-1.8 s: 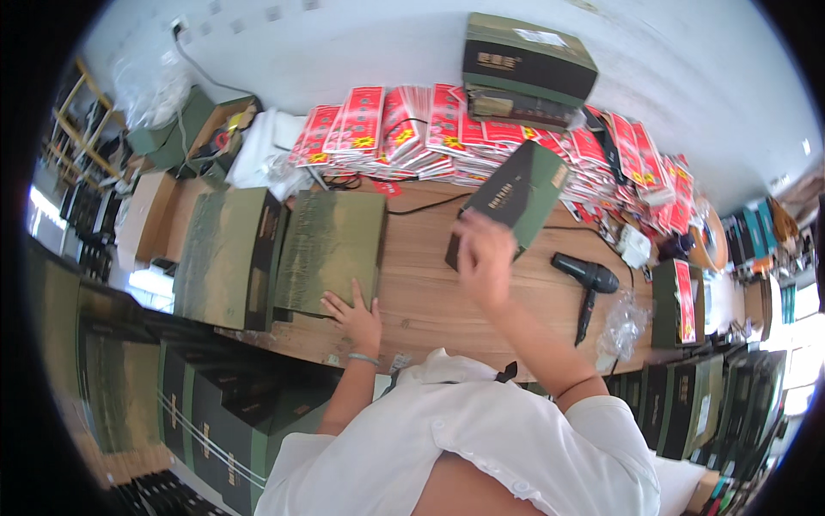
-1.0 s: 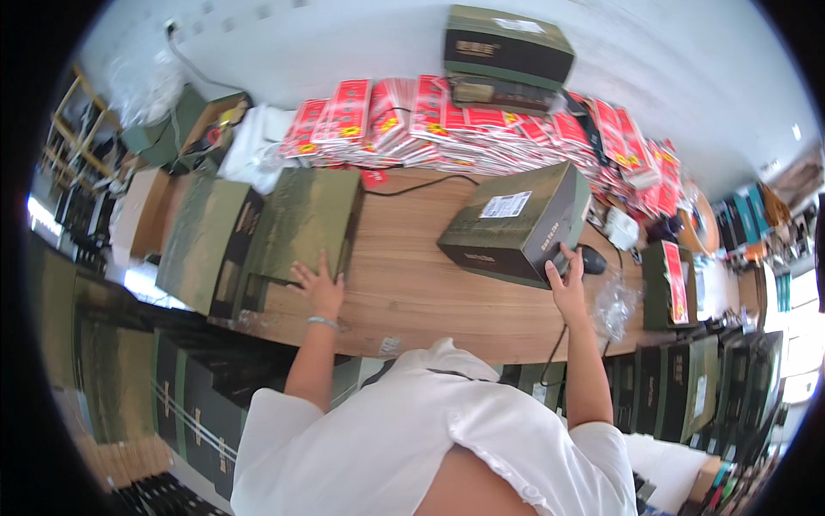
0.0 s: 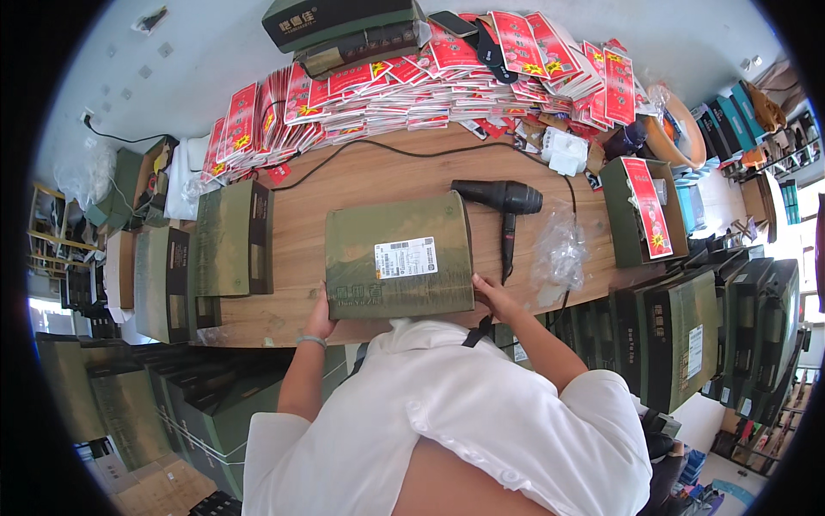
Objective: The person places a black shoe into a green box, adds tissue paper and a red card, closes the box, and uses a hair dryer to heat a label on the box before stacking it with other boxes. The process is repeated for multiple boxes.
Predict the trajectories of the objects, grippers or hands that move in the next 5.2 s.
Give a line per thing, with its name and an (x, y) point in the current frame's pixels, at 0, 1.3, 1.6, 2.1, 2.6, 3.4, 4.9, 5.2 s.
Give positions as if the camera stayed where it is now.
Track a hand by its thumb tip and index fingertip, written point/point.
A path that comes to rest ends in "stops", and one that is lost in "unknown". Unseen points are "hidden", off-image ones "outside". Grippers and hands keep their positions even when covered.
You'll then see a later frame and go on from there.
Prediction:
green shoe box with white label: (398, 257) (386, 217) (382, 232) (396, 253) (392, 252) (385, 293) outside outside
crumpled clear plastic bag: hidden (375, 249) (387, 277) (546, 295) (461, 278) (534, 275) (314, 514) outside
clear plastic wrap: (559, 250) (559, 250) (559, 250) (559, 250) (559, 250) (551, 241) outside outside
left hand: (320, 280)/(343, 281) (282, 237)/(287, 231) (284, 262)/(290, 255) (312, 290)/(311, 288) (337, 287)/(347, 283) (350, 363)/(330, 342) outside outside
right hand: (475, 275)/(469, 279) (378, 259)/(373, 222) (399, 278)/(392, 258) (546, 288)/(543, 280) (463, 276)/(466, 269) (533, 266)/(549, 254) outside outside

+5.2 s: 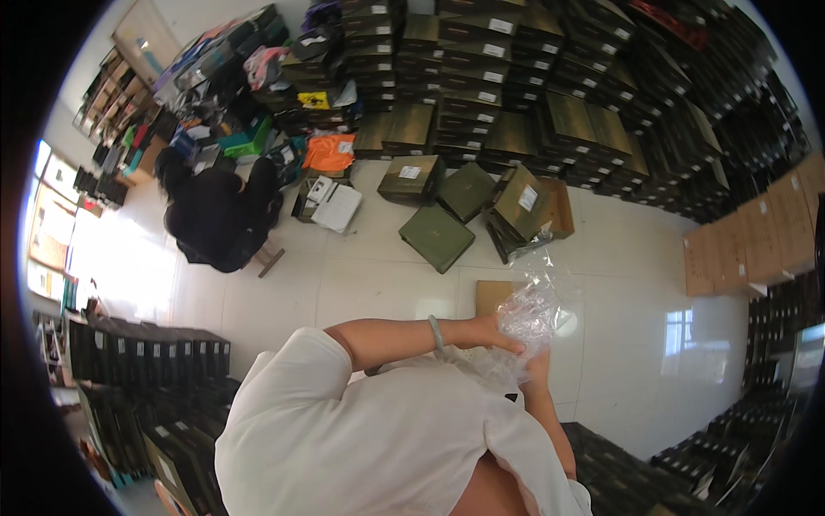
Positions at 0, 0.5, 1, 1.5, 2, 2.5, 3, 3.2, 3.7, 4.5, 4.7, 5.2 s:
crumpled clear plastic bag: (526, 322) (421, 235) (310, 151) (305, 135) hidden hidden hidden hidden hidden hidden hidden hidden
clear plastic wrap: (536, 299) (438, 219) (323, 143) (314, 131) hidden hidden hidden hidden hidden hidden hidden hidden
left hand: (520, 349)/(522, 305) (410, 229)/(411, 220) (324, 131)/(304, 132) (364, 189)/(359, 179) (375, 239)/(378, 234) (433, 303)/(440, 295) (503, 363)/(511, 358) (543, 400)/(548, 396) (687, 491)/(696, 483) outside outside outside
right hand: (513, 346)/(523, 324) (514, 264)/(519, 256) (493, 250)/(501, 244) (495, 289)/(505, 284) (496, 355)/(509, 350) (481, 500)/(490, 503) outside outside outside outside outside outside

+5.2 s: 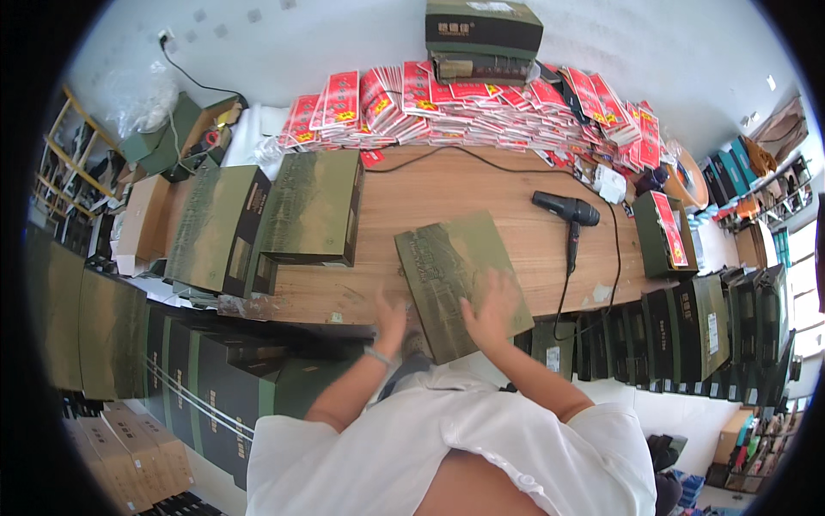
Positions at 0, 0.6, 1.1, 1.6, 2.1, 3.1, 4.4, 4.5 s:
plain green shoe box: (462, 285) (459, 267) (458, 249) (455, 220) (430, 229) (395, 229) (423, 216) (423, 216)
black hair dryer: (571, 212) (571, 212) (571, 212) (571, 212) (571, 212) (619, 212) stops
left hand: (401, 300)/(387, 287) (382, 268)/(387, 281) (358, 277)/(385, 280) (394, 289)/(384, 270) (364, 301)/(352, 289) (342, 297)/(321, 278) (533, 330)/(530, 316) (534, 328)/(530, 313)
right hand: (462, 303)/(491, 274) (528, 285)/(511, 292) (532, 268)/(520, 270) (515, 169)/(508, 157) (472, 214)/(479, 195) (613, 259)/(621, 240) (538, 384)/(532, 392) (538, 381)/(530, 388)

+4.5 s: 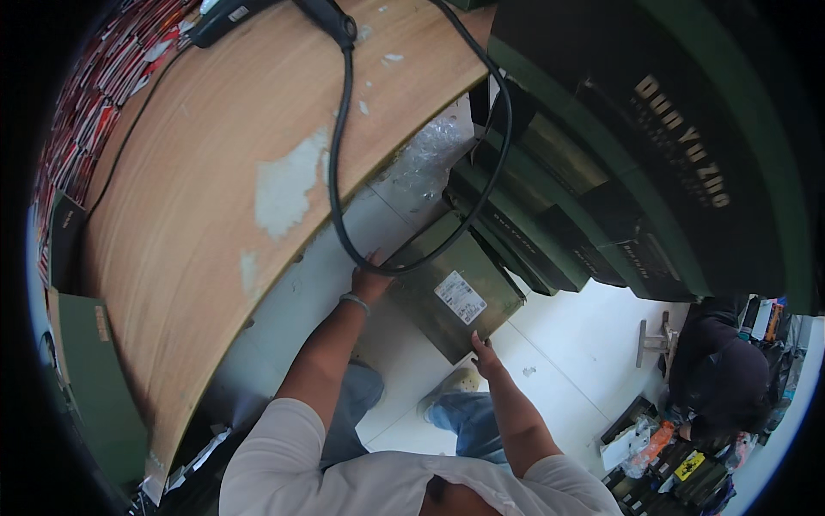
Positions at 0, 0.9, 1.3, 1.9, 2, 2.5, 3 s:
labeled green shoe box with brown boots: (454, 288) (483, 470) (89, 294) hidden hidden (73, 181) (87, 190)
left hand: (400, 267)/(380, 249) (351, 483)/(344, 428) (129, 444)/(143, 400) unknown
right hand: (474, 331)/(481, 333) (580, 483)/(558, 472) (424, 441)/(462, 241) unknown

